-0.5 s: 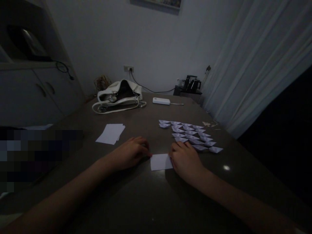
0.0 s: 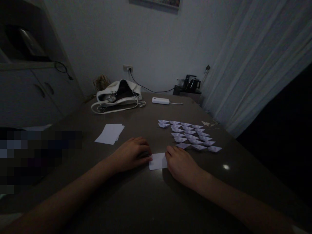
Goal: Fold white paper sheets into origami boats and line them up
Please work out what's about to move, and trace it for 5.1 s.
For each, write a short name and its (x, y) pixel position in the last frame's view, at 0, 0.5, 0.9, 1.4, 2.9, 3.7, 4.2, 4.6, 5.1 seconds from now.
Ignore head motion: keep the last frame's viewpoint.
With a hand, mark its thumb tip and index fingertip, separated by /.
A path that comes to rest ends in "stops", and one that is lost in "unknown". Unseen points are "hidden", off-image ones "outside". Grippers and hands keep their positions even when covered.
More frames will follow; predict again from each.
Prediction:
white paper sheet: (159, 161) (155, 163) (156, 166) (156, 162) (156, 156) stops
left hand: (151, 159)/(151, 156) (149, 161)/(148, 159) (148, 175)/(149, 168) (147, 169)/(150, 167) (152, 157)/(152, 152) (153, 153)/(151, 152) (152, 154)/(148, 158) (153, 152)/(149, 154) (156, 152)/(156, 150)
right hand: (169, 159)/(167, 159) (163, 158)/(158, 152) (161, 157)/(159, 158) (153, 179)/(156, 160) (155, 159)/(154, 150) (158, 155)/(156, 156) (158, 155)/(156, 155) (158, 155)/(156, 156) (158, 154)/(161, 154)

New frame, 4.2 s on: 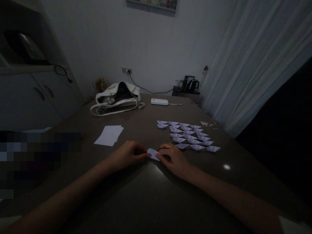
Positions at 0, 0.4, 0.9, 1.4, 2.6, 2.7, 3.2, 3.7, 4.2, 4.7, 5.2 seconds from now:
left hand: (151, 155)/(147, 159) (151, 152)/(148, 155) (154, 153)/(154, 151) (155, 153)/(155, 147) (156, 153)/(155, 155) (156, 153)/(155, 156) (155, 150)/(152, 153) (154, 151)/(153, 154) (153, 153)/(151, 156) stops
right hand: (156, 155)/(155, 156) (156, 156)/(155, 157) (157, 155)/(160, 155) (157, 155)/(160, 154) (158, 152)/(158, 153) (158, 152)/(158, 153) (160, 149)/(162, 150) stops

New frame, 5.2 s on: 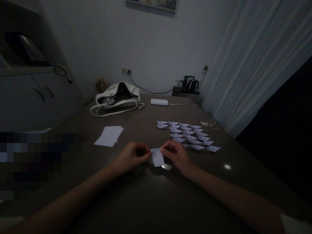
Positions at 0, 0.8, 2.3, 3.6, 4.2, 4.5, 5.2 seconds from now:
left hand: (153, 154)/(151, 158) (153, 157)/(150, 161) (154, 159)/(150, 164) (157, 157)/(153, 163) (157, 153)/(150, 166) (155, 149)/(149, 165) (154, 148)/(147, 161)
right hand: (160, 150)/(162, 151) (160, 150)/(162, 151) (160, 149)/(162, 150) (158, 152)/(160, 155) (154, 166)/(153, 168) (154, 165)/(156, 170) (154, 166)/(155, 176)

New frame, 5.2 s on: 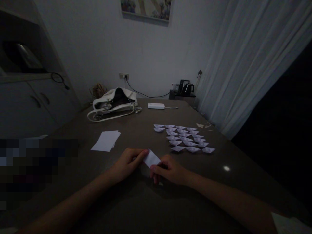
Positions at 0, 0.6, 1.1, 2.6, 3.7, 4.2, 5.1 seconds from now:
white paper sheet: (152, 159) (151, 158) (152, 156) (147, 160) (149, 169) stops
left hand: (149, 152)/(142, 165) (147, 148)/(145, 163) (149, 153)/(149, 160) (148, 153)/(147, 155) (144, 165)/(142, 162) (147, 168)/(148, 166) (146, 169)/(151, 171)
right hand: (149, 170)/(150, 180) (150, 165)/(147, 176) (150, 159)/(148, 168) (153, 158)/(149, 165) (154, 163)/(150, 162) stops

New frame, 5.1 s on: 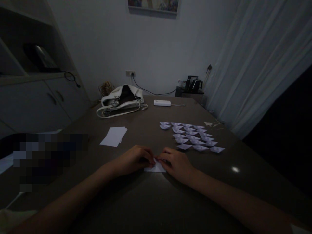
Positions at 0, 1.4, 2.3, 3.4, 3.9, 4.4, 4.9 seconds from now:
left hand: (151, 165)/(156, 167) (151, 165)/(156, 169) (151, 161)/(154, 161) (150, 164)/(155, 161) (152, 157)/(155, 157) (152, 158)/(152, 158) (147, 162)/(148, 163)

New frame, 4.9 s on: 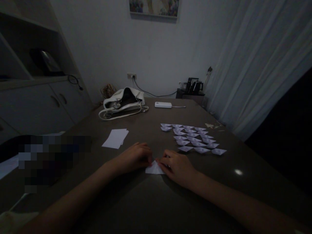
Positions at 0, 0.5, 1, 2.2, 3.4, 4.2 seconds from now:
white paper sheet: (156, 168) (155, 168) (155, 168) (160, 167) stops
left hand: (149, 164)/(149, 165) (149, 168)/(149, 165) (148, 168)/(151, 166) (153, 172)/(157, 171) (152, 173)/(162, 167) (151, 172)/(164, 168)
right hand: (160, 163)/(157, 163) (160, 164)/(157, 162) (162, 165)/(155, 164) (164, 161)/(165, 159) (164, 161)/(165, 158) (166, 161)/(167, 160)

